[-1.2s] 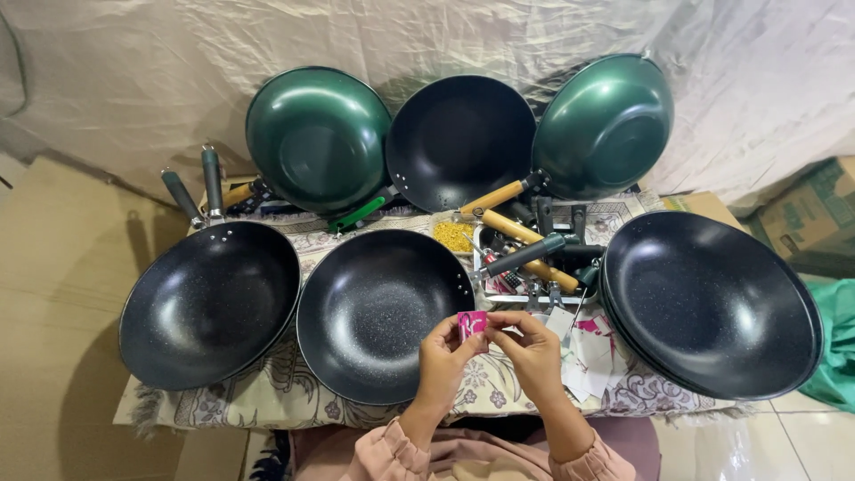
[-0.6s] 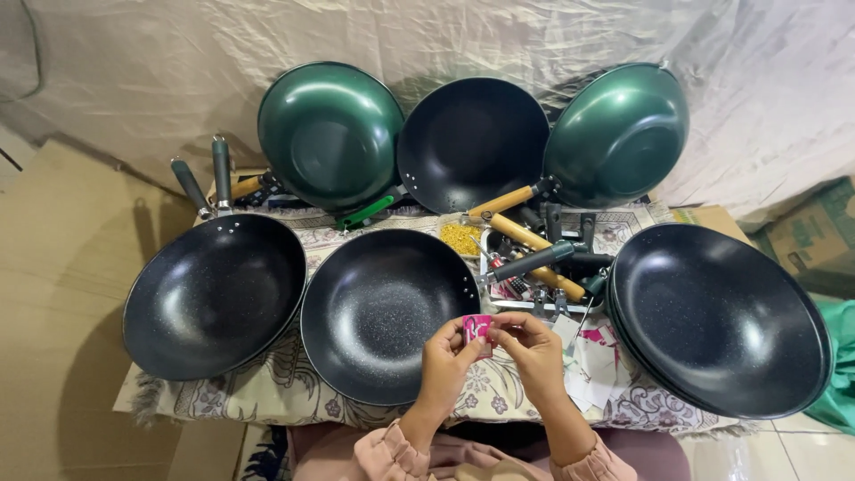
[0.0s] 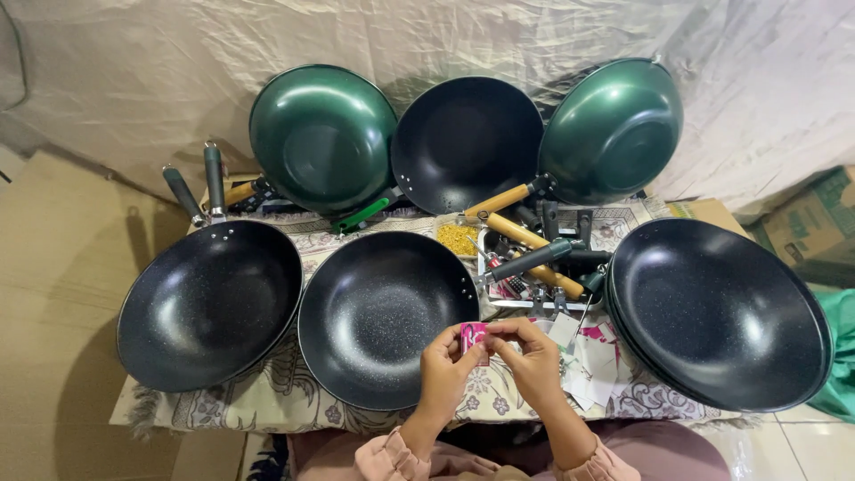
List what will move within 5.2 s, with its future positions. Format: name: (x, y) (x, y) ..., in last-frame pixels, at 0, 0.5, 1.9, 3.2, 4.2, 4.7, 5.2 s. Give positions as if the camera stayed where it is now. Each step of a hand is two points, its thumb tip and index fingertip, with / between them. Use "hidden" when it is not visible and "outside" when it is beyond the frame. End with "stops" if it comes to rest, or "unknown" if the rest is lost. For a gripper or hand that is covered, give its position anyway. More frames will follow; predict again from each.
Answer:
small pink and white sticker: (473, 335) (470, 328) (496, 310) (505, 324) stops
left hand: (480, 349)/(481, 331) (475, 339)/(480, 326) (496, 316)/(501, 317) (506, 339)/(512, 320) stops
right hand: (491, 343)/(489, 331) (489, 339)/(481, 329) (513, 324)/(509, 312) (514, 330)/(525, 330) (520, 325)/(517, 314) (521, 328)/(516, 315) (518, 319)/(518, 311)

